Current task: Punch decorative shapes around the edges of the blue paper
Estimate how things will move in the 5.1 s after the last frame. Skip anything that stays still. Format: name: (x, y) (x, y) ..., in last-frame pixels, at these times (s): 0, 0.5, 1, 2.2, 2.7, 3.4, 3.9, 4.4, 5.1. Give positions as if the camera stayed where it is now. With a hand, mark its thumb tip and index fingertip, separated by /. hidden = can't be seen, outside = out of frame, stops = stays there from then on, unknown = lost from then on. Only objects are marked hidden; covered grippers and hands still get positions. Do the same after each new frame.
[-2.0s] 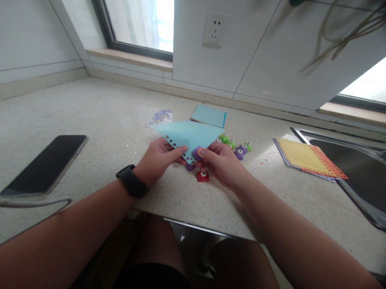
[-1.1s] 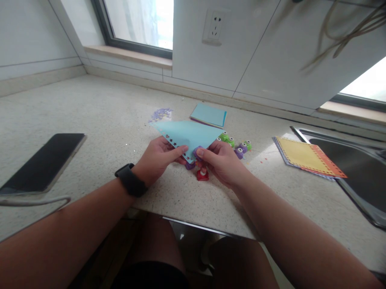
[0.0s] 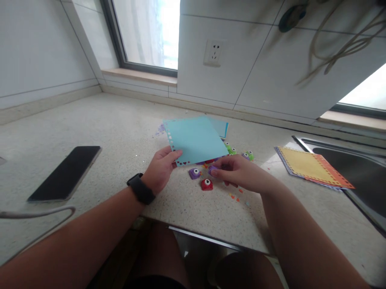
light blue paper sheet with punched edges: (195, 140) (192, 142) (201, 137) (203, 142) (185, 127) (188, 128) (185, 128) (182, 127) (184, 129)
purple craft punch: hidden hidden hidden hidden (220, 157) (221, 156) (251, 131) (251, 141) (247, 147)
left hand: (183, 150)/(187, 147) (188, 151)/(191, 146) (189, 154)/(192, 149) (191, 155)/(193, 153) (183, 147)/(180, 146) (187, 150)/(182, 148) (188, 150)/(180, 150) (186, 150)/(178, 149) (188, 151)/(181, 151)
right hand: (211, 173)/(213, 178) (210, 175)/(207, 179) (221, 150)/(224, 147) (225, 148)/(226, 148) (244, 142)/(241, 142) (217, 158)/(217, 156) (256, 131)/(256, 133) (239, 151)/(250, 139) (229, 154)/(247, 143)

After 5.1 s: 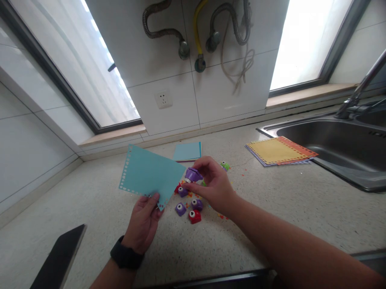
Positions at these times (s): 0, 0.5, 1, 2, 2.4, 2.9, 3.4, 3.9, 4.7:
light blue paper sheet with punched edges: (151, 174) (151, 174) (155, 174) (162, 174) (161, 175) stops
purple craft punch: (192, 175) (191, 175) (187, 174) (179, 189) (174, 195) (173, 198) stops
left hand: (160, 193)/(157, 194) (161, 194)/(157, 193) (161, 194)/(158, 192) (163, 194)/(163, 195) stops
right hand: (183, 186)/(194, 170) (181, 187)/(192, 171) (183, 177)/(185, 171) (176, 187)/(182, 194) (171, 193)/(180, 198) (170, 195)/(178, 200) stops

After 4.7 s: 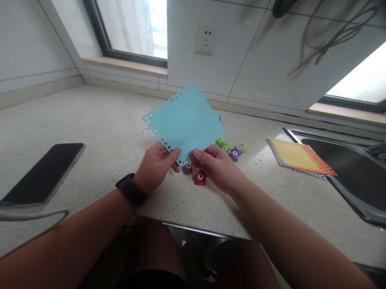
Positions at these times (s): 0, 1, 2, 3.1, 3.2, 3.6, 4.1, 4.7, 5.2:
light blue paper sheet with punched edges: (186, 124) (185, 124) (180, 123) (196, 137) stops
purple craft punch: (194, 156) (196, 156) (211, 146) hidden hidden hidden hidden hidden hidden
left hand: (185, 149)/(179, 149) (185, 151)/(181, 150) (181, 147)/(176, 149) (182, 147)/(182, 143) (182, 147)/(183, 143) (183, 148)/(183, 143) (183, 148)/(184, 144) (181, 150)/(185, 144) (180, 151)/(181, 154)
right hand: (193, 151)/(195, 158) (193, 152)/(196, 158) (211, 140)/(210, 147) (214, 158)/(211, 162) (217, 154)/(212, 155) (222, 135)/(218, 143) (218, 139)/(217, 144) (218, 139)/(216, 143) (220, 136)/(218, 140)

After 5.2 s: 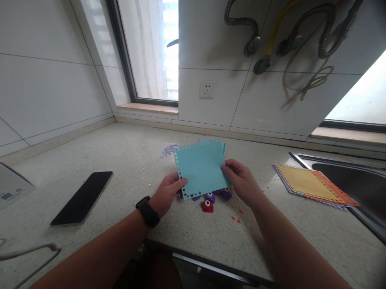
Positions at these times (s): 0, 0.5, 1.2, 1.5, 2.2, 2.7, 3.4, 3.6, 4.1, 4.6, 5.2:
light blue paper sheet with punched edges: (202, 169) (196, 165) (182, 157) (185, 158) (183, 158) (181, 159) (180, 159) stops
green craft punch: hidden (231, 173) (229, 171) (228, 172) (233, 159) (232, 165) (229, 167) (228, 168) (230, 167) (229, 169) (226, 169)
left hand: (188, 179)/(190, 182) (190, 178)/(189, 183) (184, 171)/(181, 174) (187, 173)/(183, 178) (188, 177)/(186, 179) stops
right hand: (221, 167)/(221, 169) (233, 159)/(228, 160) (225, 170)/(222, 168) (221, 171)/(221, 170) (233, 163)/(236, 154) (226, 173)/(233, 160) (222, 176)/(228, 167) (222, 175)/(229, 167) (222, 177)/(229, 165) (221, 178)/(231, 164) (219, 177)/(226, 165)

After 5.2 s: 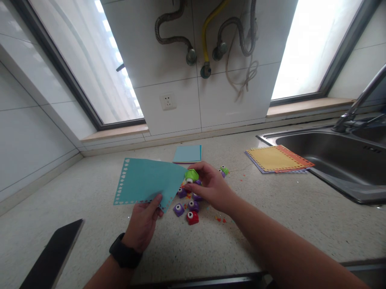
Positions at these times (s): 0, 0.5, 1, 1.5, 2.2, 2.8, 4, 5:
light blue paper sheet with punched edges: (150, 182) (155, 178) (157, 177) (160, 177) (158, 177) (158, 177) (157, 176) (161, 178)
green craft punch: (192, 176) (185, 179) (178, 187) (173, 196) (173, 197) (172, 197) (175, 193) hidden
left hand: (163, 195)/(161, 201) (165, 195)/(162, 212) (167, 195)/(164, 209) (167, 198)/(164, 209) (168, 198)/(162, 214) (168, 198)/(162, 213) (167, 198)/(162, 212) (162, 196)/(164, 194)
right hand: (185, 187)/(190, 172) (181, 181)/(185, 182) (178, 187)/(182, 191) (174, 194)/(182, 199) (173, 193)/(183, 198) (173, 194)/(182, 197) (177, 188)/(184, 192) (189, 185)/(193, 186)

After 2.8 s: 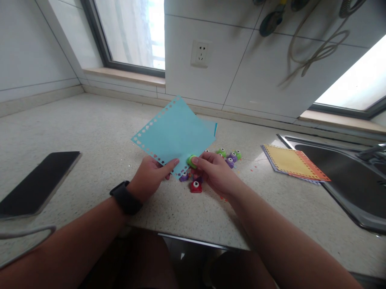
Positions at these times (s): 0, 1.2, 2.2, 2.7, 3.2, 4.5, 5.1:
light blue paper sheet with punched edges: (175, 136) (173, 134) (177, 138) (181, 141) (184, 144) (185, 147) (186, 147)
green craft punch: (192, 161) (197, 158) hidden hidden (217, 159) (216, 162) (216, 162)
left hand: (179, 161)/(170, 174) (179, 161)/(170, 172) (175, 157)/(175, 156) (173, 155)/(175, 156) (173, 156)/(175, 158) (174, 158)/(174, 160) (173, 158)/(173, 161)
right hand: (190, 158)/(195, 165) (196, 154)/(200, 161) (205, 157)/(207, 159) (207, 160)/(208, 166) (210, 160)/(207, 162) (219, 147)/(212, 146) (214, 146)/(210, 146)

